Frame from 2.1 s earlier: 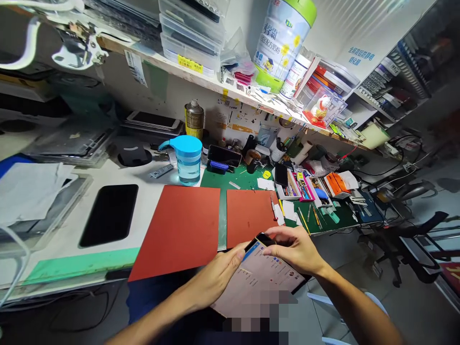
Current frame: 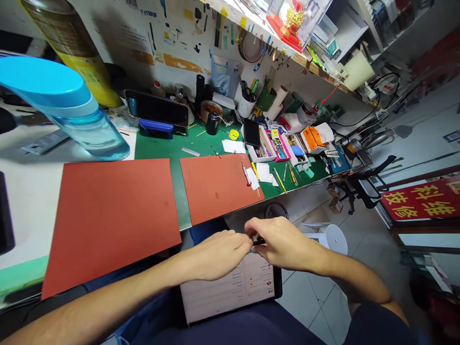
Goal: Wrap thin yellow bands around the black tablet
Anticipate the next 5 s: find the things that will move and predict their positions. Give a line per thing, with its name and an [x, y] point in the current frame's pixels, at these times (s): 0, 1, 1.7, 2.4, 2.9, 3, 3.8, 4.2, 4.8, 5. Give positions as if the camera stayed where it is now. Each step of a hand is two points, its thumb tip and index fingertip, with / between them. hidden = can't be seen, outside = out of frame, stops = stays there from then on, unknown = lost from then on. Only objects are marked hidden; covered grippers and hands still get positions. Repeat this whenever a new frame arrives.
black tablet: [231, 284] [214, 265] [216, 264] [215, 264] [217, 264] [217, 265] [218, 261] [217, 262] [214, 255] [212, 250]
thin yellow rubber band: [273, 274] [218, 219] hidden hidden hidden hidden hidden hidden hidden [210, 205]
thin yellow rubber band: hidden [216, 253] [216, 251] [215, 251] [218, 251] [218, 252] [218, 247] [216, 249] [215, 243] [214, 238]
left hand: [249, 244]/[237, 264] [183, 235]/[194, 231] [181, 256]/[195, 246] [182, 253]/[196, 244] [185, 260]/[199, 254] [185, 262]/[198, 255] [185, 254]/[199, 248] [177, 261]/[195, 252] [178, 246]/[190, 239] [172, 243]/[183, 236]
right hand: [257, 245]/[244, 236] [251, 223]/[240, 225] [248, 239]/[240, 235] [248, 239]/[239, 239] [249, 246]/[240, 249] [249, 246]/[240, 250] [249, 240]/[241, 240] [248, 241]/[242, 240] [253, 237]/[248, 232] [256, 235]/[252, 231]

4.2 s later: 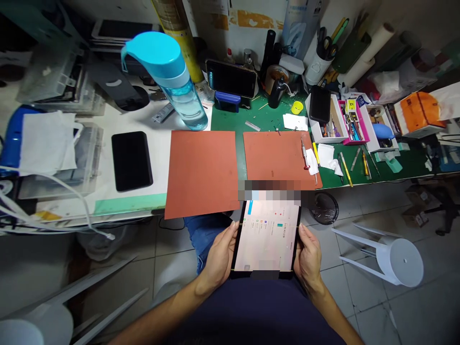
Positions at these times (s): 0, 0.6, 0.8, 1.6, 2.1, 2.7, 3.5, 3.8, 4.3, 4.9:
black tablet: [268, 234] [267, 227] [266, 222] [267, 220] [265, 215] [266, 212] [266, 212] [266, 212] [265, 212] [269, 213]
thin yellow rubber band: hidden hidden [268, 180] hidden hidden [266, 173] [265, 169] [264, 168] [260, 165] [264, 163]
thin yellow rubber band: [269, 222] [268, 216] [269, 213] [275, 210] [271, 207] [267, 207] [266, 207] [266, 209] [268, 202] [268, 202]
left hand: [238, 222]/[251, 219] [240, 210]/[247, 206] [235, 206]/[242, 202] [229, 200]/[240, 197] [228, 201]/[237, 195] [232, 206]/[241, 198] [231, 203]/[239, 194] [231, 204]/[240, 197] [228, 200]/[234, 193] [229, 198]/[239, 191]
right hand: [300, 225]/[292, 222] [308, 224]/[301, 217] [314, 225]/[308, 218] [315, 215]/[313, 210] [311, 215]/[315, 207] [308, 214]/[293, 210] [306, 213]/[294, 212] [310, 215]/[300, 212] [314, 206]/[310, 201] [316, 207]/[303, 201]

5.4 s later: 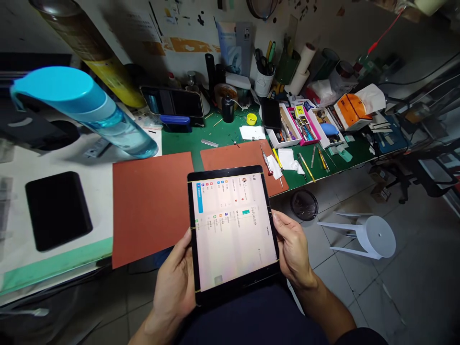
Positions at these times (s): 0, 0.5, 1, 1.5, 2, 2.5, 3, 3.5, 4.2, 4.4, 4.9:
black tablet: [234, 231] [235, 228] [233, 232] [234, 233] [237, 232] [235, 232] [237, 230] [233, 229] [227, 222] stops
left hand: [194, 232]/[205, 215] [192, 234]/[205, 223] [187, 232]/[204, 224] [187, 232]/[206, 223] [188, 233]/[201, 231] [192, 226]/[207, 220] [193, 232]/[203, 229] [188, 225]/[205, 219] [186, 222]/[201, 220] [189, 227]/[196, 222] [185, 221]/[197, 212]
right hand: [273, 213]/[264, 206] [273, 216]/[269, 206] [273, 217]/[268, 209] [274, 217]/[268, 209] [279, 217]/[275, 210] [277, 217]/[275, 211] [282, 216]/[280, 210] [279, 214]/[277, 209] [270, 209]/[263, 203] stops

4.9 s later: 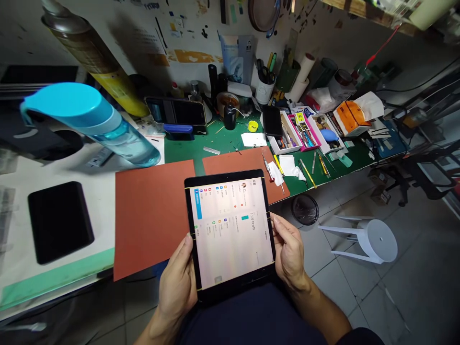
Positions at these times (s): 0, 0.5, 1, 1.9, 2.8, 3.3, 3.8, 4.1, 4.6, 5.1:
black tablet: [231, 232] [227, 231] [213, 215] [230, 225] [212, 235] [225, 253] [231, 252] [234, 250] [236, 250] [225, 243]
thin yellow rubber band: [224, 182] [213, 176] [200, 170] hidden hidden [235, 211] [248, 208] [253, 207] [256, 206] [253, 202]
thin yellow rubber band: [230, 224] [228, 222] [212, 209] [228, 205] [213, 238] [223, 258] [230, 257] [233, 255] [235, 253] [225, 246]
left hand: [190, 232]/[201, 222] [186, 229]/[196, 218] [175, 221]/[188, 210] [187, 222]/[207, 208] [187, 211]/[202, 200] [202, 225]/[216, 216] [208, 225]/[220, 217] stops
right hand: [275, 217]/[267, 209] [275, 214]/[263, 207] [273, 229]/[258, 225] [263, 218]/[253, 211] [262, 238]/[251, 231] [261, 218]/[257, 192] [274, 215]/[270, 197] [275, 215]/[272, 195] [277, 215]/[282, 193] [283, 197]/[272, 183]

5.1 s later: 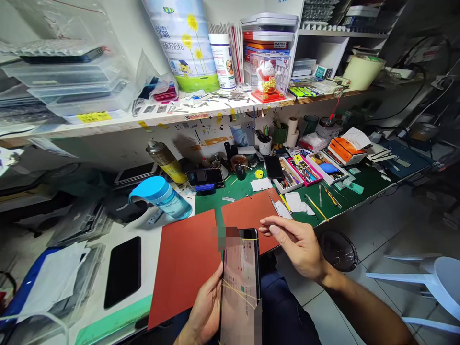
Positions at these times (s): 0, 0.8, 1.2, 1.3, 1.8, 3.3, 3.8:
black tablet: [241, 287] [238, 289] [239, 287] [237, 287] [236, 280] [243, 278] [243, 278]
thin yellow rubber band: [248, 239] [236, 234] [235, 230] [235, 230] hidden hidden hidden
thin yellow rubber band: [241, 291] [238, 283] [238, 283] [237, 283] [235, 272] [242, 266] [243, 266]
left hand: [228, 267]/[239, 261] [210, 271]/[217, 258] [208, 273]/[217, 260] [207, 273]/[217, 260] [204, 272]/[214, 259] [206, 278]/[220, 264] [207, 277]/[224, 263]
right hand: [272, 233]/[262, 222] [260, 235]/[256, 227] [259, 243]/[257, 225] [259, 243]/[257, 226] [264, 241]/[254, 235] [271, 248]/[268, 239] [272, 247]/[269, 237]

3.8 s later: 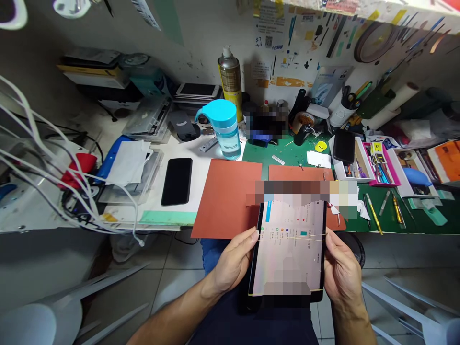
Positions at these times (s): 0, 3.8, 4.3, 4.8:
black tablet: [290, 246] hidden [272, 201] [300, 215]
thin yellow rubber band: [291, 235] hidden [280, 202] hidden
thin yellow rubber band: hidden hidden [343, 130] [346, 147]
right hand: [327, 233]/[320, 220] [328, 92]/[323, 97] [356, 123]/[353, 117] [355, 169]/[329, 132]

